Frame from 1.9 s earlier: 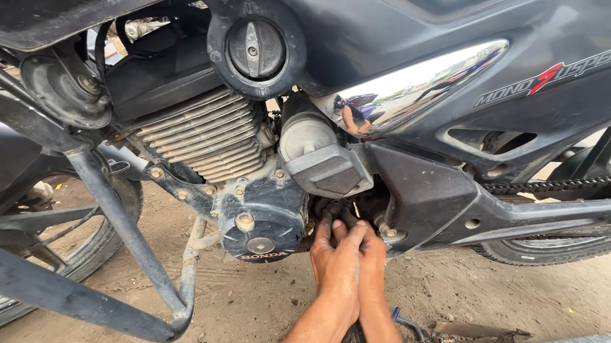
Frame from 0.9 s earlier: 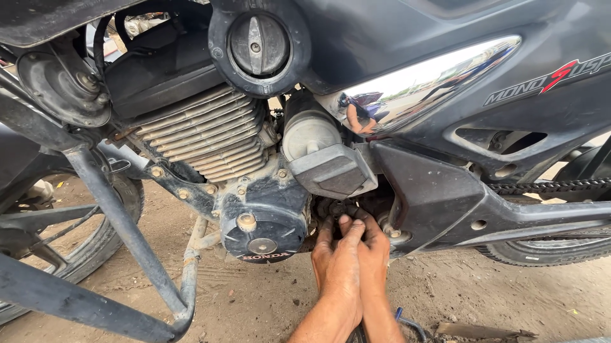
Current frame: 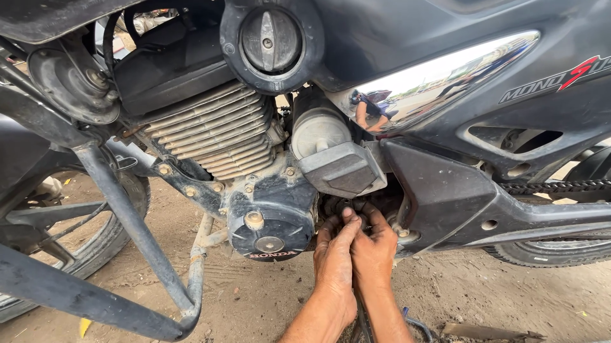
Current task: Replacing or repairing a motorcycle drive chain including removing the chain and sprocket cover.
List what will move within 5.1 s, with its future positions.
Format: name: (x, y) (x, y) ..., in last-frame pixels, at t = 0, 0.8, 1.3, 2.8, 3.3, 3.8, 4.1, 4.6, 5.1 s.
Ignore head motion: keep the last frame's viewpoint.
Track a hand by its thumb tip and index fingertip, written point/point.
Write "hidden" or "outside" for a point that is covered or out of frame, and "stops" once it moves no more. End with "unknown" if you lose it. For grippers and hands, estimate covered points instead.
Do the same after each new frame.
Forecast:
red-handled pliers: hidden hidden hidden outside outside (553, 303) (542, 276) (526, 272) (527, 269)
front drive sprocket: (345, 208) (347, 211) (339, 194) stops
left hand: (355, 216)/(348, 220) (344, 224)/(349, 220) (357, 235)/(358, 240) (435, 319)/(415, 294) (428, 312)/(412, 300) (432, 302)/(413, 291) (431, 302)/(414, 290) (430, 315)/(447, 289) (473, 266)/(485, 235)
right hand: (346, 213)/(354, 205) (356, 213)/(360, 208) (373, 225)/(366, 228) outside outside (538, 312)/(530, 300) (540, 291)/(538, 280) (523, 278)/(522, 277) (529, 286)/(526, 263)

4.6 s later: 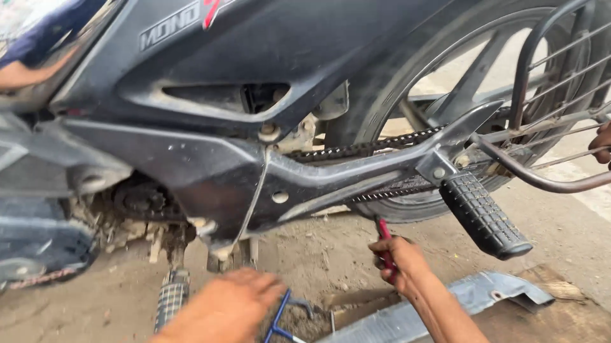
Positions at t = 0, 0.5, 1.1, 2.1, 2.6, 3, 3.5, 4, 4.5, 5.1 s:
red-handled pliers: (385, 240) (384, 237) (384, 239) (377, 234) (385, 233) (379, 227) (379, 227) (386, 230) (381, 225) (374, 228)
motorcycle drive chain: (358, 150) (358, 150) (366, 143) (360, 140) (360, 139) (359, 141) (364, 142) (367, 140) (362, 139) (357, 141)
left hand: (251, 320)/(277, 283) (316, 248)/(325, 213) (319, 212)/(317, 203) (327, 213)/(311, 196) (329, 213)/(313, 194) (328, 216)/(311, 196) (330, 216)/(313, 198) (330, 218)/(312, 196) (331, 223)/(313, 197) (329, 223)/(311, 195)
right hand: (376, 248)/(378, 246) (378, 256)/(380, 231) (378, 260)/(379, 233) (373, 257)/(374, 230) (374, 256)/(376, 229) (375, 257)/(378, 229) (376, 258)/(379, 225) (376, 257)/(383, 228) (377, 256)/(380, 226) (370, 258)/(375, 226)

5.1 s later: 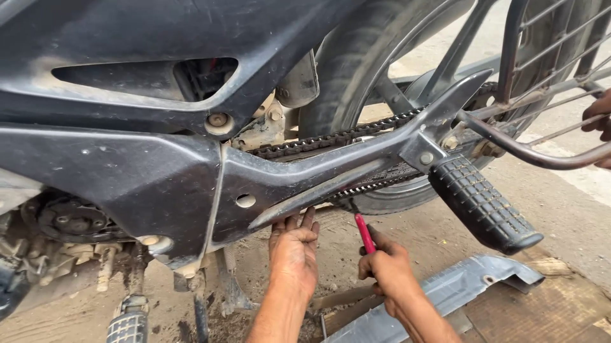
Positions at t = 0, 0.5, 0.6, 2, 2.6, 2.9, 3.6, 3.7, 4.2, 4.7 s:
red-handled pliers: (364, 232) (369, 237) (371, 238) (378, 234) (374, 232) (368, 234) (382, 244) (397, 264) (346, 267) (337, 261)
left hand: (313, 236)/(289, 204) (308, 236)/(284, 206) (307, 235)/(282, 206) (310, 239)/(275, 205) (308, 236)/(270, 205) (312, 235)/(272, 205) (293, 227)/(291, 213) (295, 223)/(295, 212) (316, 236)/(298, 202) (310, 236)/(296, 207)
right hand: (363, 269)/(365, 230) (370, 273)/(370, 237) (371, 276)/(370, 238) (376, 269)/(377, 232) (375, 273)/(373, 233) (369, 274)/(369, 233) (382, 277)/(381, 253) (385, 281)/(375, 269) (344, 314)/(356, 287) (337, 320)/(351, 265)

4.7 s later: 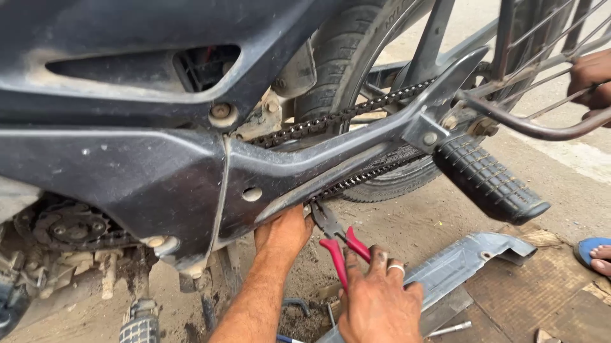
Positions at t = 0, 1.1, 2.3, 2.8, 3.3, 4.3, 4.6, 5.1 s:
red-handled pliers: (341, 243) (340, 256) (343, 246) (347, 245) (383, 276) (399, 291) (403, 286) (453, 278)
motorcycle drive chain: (334, 119) (331, 119) (325, 124) (323, 127) (324, 120) (317, 129) (313, 123) (313, 123)
left hand: (312, 223)/(295, 196) (311, 223)/(294, 197) (321, 228)/(297, 194) (319, 228)/(298, 191) (323, 210)/(303, 200) (309, 198)/(311, 204) (340, 227)/(337, 231) outside
right hand: (346, 298)/(355, 246) (352, 279)/(334, 264) (350, 301)/(339, 273) (365, 302)/(361, 253) (377, 326)/(380, 288) (392, 338)/(395, 308) (398, 336)/(400, 304) (446, 326)/(448, 295)

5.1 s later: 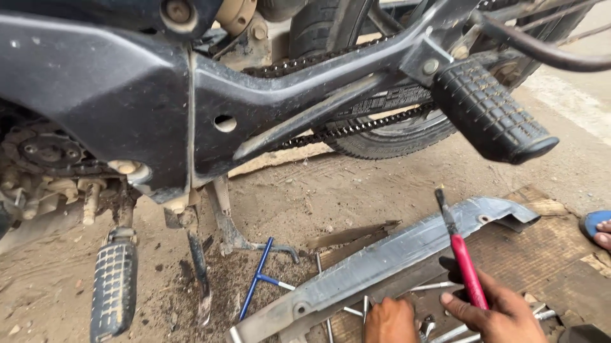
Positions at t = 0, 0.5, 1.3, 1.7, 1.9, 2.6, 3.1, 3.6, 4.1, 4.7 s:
red-handled pliers: (459, 250) (386, 265) (333, 209) (354, 205) (345, 199) (318, 201) (336, 207) (336, 201) (334, 200) (354, 229)
motorcycle drive chain: (320, 59) (329, 79) (337, 67) (352, 62) (355, 66) (328, 59) (337, 64) (336, 63) (338, 60) (342, 63)
left hand: (408, 324)/(407, 314) (281, 206)/(286, 163) (289, 168)/(288, 167) (295, 169)/(292, 166) (293, 171)/(292, 170) (292, 164)/(290, 161) (290, 166)/(290, 151) (293, 167)/(291, 155) (289, 168)/(289, 159) (294, 160)/(289, 157)
right hand: (445, 296)/(451, 267) (380, 282)/(373, 275) (315, 209)/(320, 190) (328, 209)/(331, 194) (327, 219)/(329, 209) (329, 227)/(331, 211) (336, 237)/(331, 213) (329, 214)/(321, 200) (334, 223)/(332, 203) (328, 251)/(335, 222)

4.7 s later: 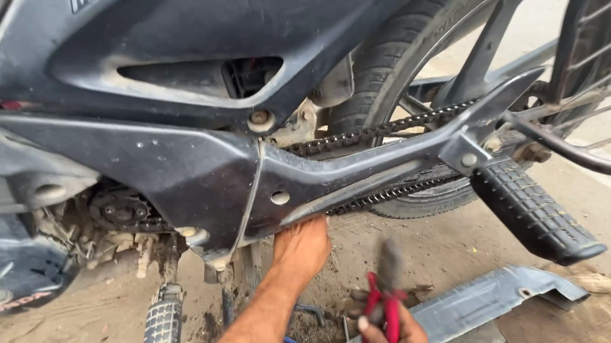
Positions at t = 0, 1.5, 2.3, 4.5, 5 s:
red-handled pliers: (385, 295) (407, 270) (346, 246) outside outside
motorcycle drive chain: (372, 132) (399, 125) (366, 126) stops
left hand: (323, 223)/(318, 218) (319, 239)/(320, 234) (317, 229)/(316, 230) (315, 222)/(314, 206) (318, 218)/(315, 201)
right hand: (357, 320)/(363, 285) (366, 267)/(371, 253) (352, 272)/(359, 254) unknown

